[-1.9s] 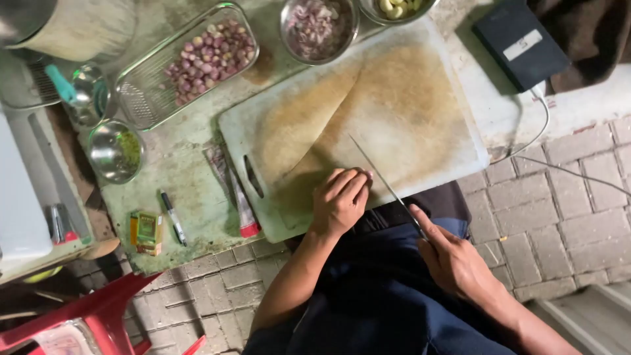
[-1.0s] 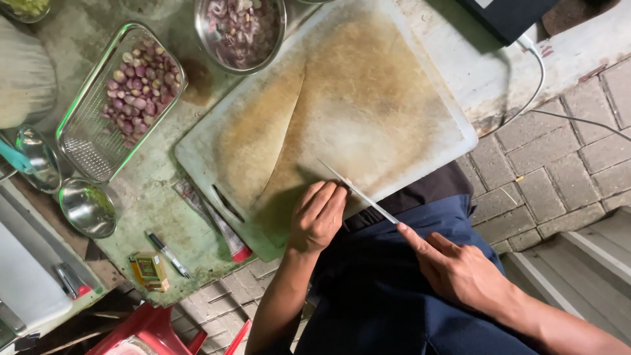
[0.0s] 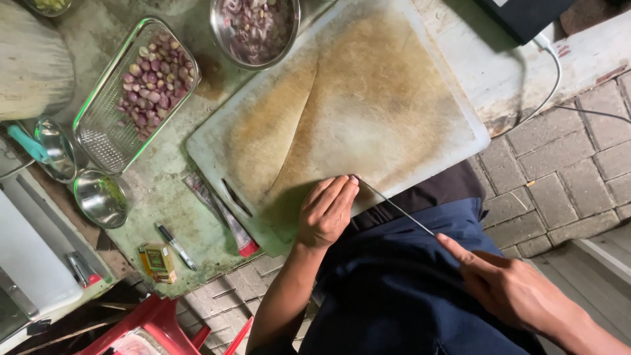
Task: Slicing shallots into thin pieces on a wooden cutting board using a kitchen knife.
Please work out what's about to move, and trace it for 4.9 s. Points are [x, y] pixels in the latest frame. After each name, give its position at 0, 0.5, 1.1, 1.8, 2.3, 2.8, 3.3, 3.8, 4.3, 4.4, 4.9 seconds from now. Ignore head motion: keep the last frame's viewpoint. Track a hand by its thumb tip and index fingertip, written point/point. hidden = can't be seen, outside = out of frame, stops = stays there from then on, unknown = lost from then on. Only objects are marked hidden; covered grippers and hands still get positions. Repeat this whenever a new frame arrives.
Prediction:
kitchen knife with black handle: [418, 224] [417, 229] [404, 216] [414, 224] [405, 214] [413, 224] [389, 205] [418, 222] [384, 203] [385, 202] [415, 220]
right hand: [469, 275]/[442, 236] [464, 280]/[438, 240] [450, 264]/[423, 224] [464, 272]/[439, 238] [453, 260]/[422, 222] [464, 271]/[437, 234] [435, 246]/[406, 210] [465, 268]/[437, 231] [429, 243]/[401, 205] [430, 243]/[403, 204] [461, 267]/[435, 229]

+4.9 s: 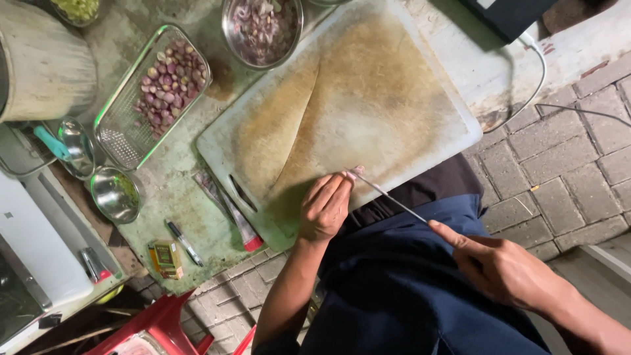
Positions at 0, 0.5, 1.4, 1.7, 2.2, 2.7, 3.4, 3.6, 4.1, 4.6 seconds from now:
kitchen knife with black handle: [414, 214] [382, 194] [415, 207] [401, 206] [390, 192] [411, 202] [393, 186] [424, 208] [411, 194] [417, 203]
right hand: [459, 258]/[433, 222] [429, 231]/[399, 197] [460, 250]/[436, 214] [448, 246]/[420, 212] [435, 230]/[406, 193] [456, 243]/[429, 210] [436, 227]/[409, 188] [475, 251]/[446, 216] [460, 235]/[431, 200] [464, 238]/[441, 227]

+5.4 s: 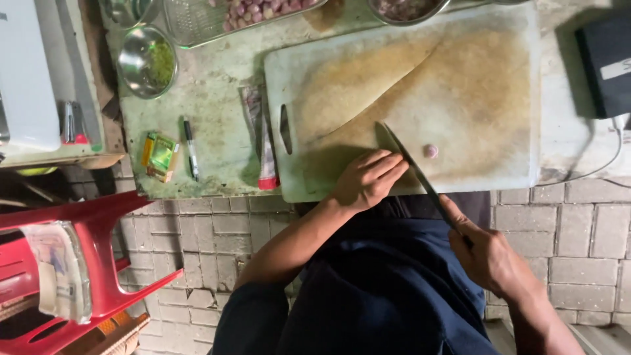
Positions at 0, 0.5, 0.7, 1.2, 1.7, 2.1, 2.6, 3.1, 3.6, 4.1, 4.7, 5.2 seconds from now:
kitchen knife with black handle: [432, 194] [448, 223] [442, 214] [443, 223] [439, 214] [431, 197] [436, 215] [431, 203] [452, 209] [469, 212] [500, 240] [421, 195]
peeled purple shallot: [404, 161] [405, 160] [403, 162] [410, 162] [407, 161] [407, 161] [406, 162] [407, 160] [412, 164] [421, 167] [419, 160] [414, 156]
left hand: [400, 163]/[407, 161] [406, 163]/[406, 163] [402, 162]/[407, 165] [409, 162]/[408, 162] [404, 161]/[405, 164] [405, 165]/[404, 165] [403, 163]/[404, 165] [402, 159]/[404, 163] [408, 168]/[409, 169] [432, 209]/[451, 176] [398, 157]/[401, 147] [403, 142]/[411, 107]
right hand: [454, 237]/[445, 197] [479, 275]/[467, 236] [473, 266]/[460, 225] [475, 276]/[455, 259] [471, 266]/[455, 227] [456, 246]/[445, 205] [466, 267]/[453, 227] [463, 248]/[447, 211] [482, 258]/[469, 219] [478, 250]/[469, 226] [519, 275]/[508, 249] [437, 221]/[427, 195]

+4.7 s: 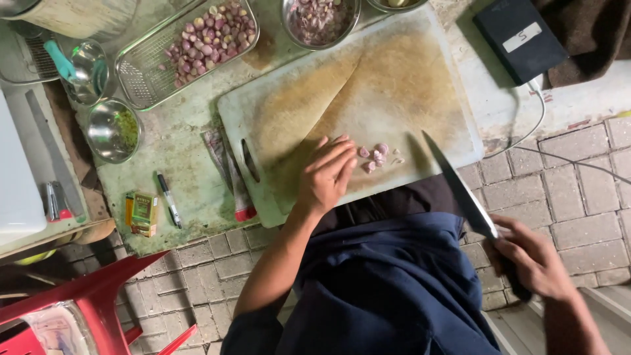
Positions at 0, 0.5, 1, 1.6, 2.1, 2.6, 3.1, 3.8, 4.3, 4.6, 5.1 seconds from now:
kitchen knife with black handle: [475, 214] [390, 190] [374, 166] [341, 77] [412, 126] [366, 97] [366, 104] [434, 106] [428, 112] stops
peeled purple shallot: [375, 158] [369, 155] [355, 128] outside hidden hidden hidden hidden hidden hidden hidden
left hand: [355, 159]/[356, 150] [351, 144]/[353, 113] [325, 139]/[329, 96] outside outside outside [334, 23]/outside [220, 20]/[227, 16] [211, 36]/[219, 30] [229, 35]/[231, 29] [251, 32]/[239, 42]
right hand: [500, 243]/[485, 221] [410, 210]/[396, 189] [385, 195]/[374, 176] [361, 121]/[351, 95] [424, 156]/[414, 128] [378, 113]/[364, 92] [390, 118]/[374, 101] [440, 139]/[439, 113] stops

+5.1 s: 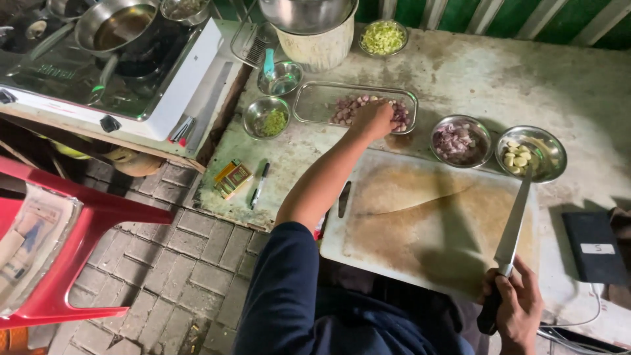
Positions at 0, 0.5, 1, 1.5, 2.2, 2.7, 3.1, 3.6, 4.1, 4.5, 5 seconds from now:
kitchen knife with black handle: [506, 252] [507, 256] [491, 295] [458, 302] [454, 302] [456, 309] [456, 319] [462, 280] [458, 330] [453, 293] [468, 337]
left hand: [399, 125]/[385, 125] [392, 120]/[391, 119] [444, 252]/[443, 254] [464, 251]/[459, 253] [451, 242]/[456, 250] [455, 248]/[456, 249] [456, 244]/[458, 249] [453, 250]/[452, 252] [460, 248]/[459, 250] [452, 247]/[455, 252] [459, 249]/[459, 250]
right hand: [501, 278]/[508, 257] [503, 282]/[510, 261] [489, 326]/[499, 294] outside/[472, 317] outside/[466, 317] outside/[469, 325] outside/[469, 336] [474, 333]/[470, 289] outside/[471, 354] [464, 351]/[463, 307] outside

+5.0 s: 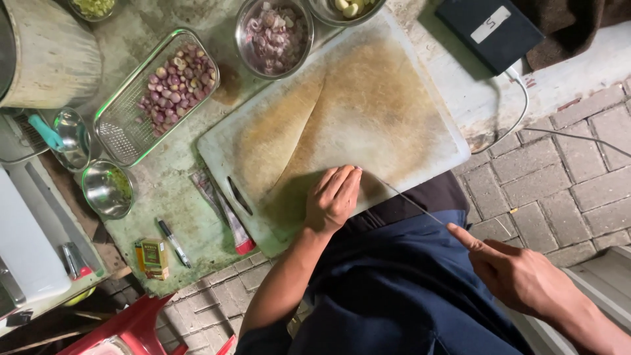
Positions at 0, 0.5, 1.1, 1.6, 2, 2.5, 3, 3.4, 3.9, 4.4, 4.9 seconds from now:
kitchen knife with black handle: [434, 217] [407, 203] [433, 217] [398, 194] [429, 216] [415, 206] [427, 214] [418, 210] [403, 199] [420, 208] [423, 208]
right hand: [477, 263]/[450, 231] [450, 249]/[423, 212] [477, 262]/[453, 227] [439, 234]/[412, 199] [474, 265]/[446, 225] [464, 246]/[431, 222] [476, 255]/[444, 221] [460, 249]/[436, 212] [444, 241]/[419, 204] [459, 251]/[438, 210] [458, 244]/[439, 206]

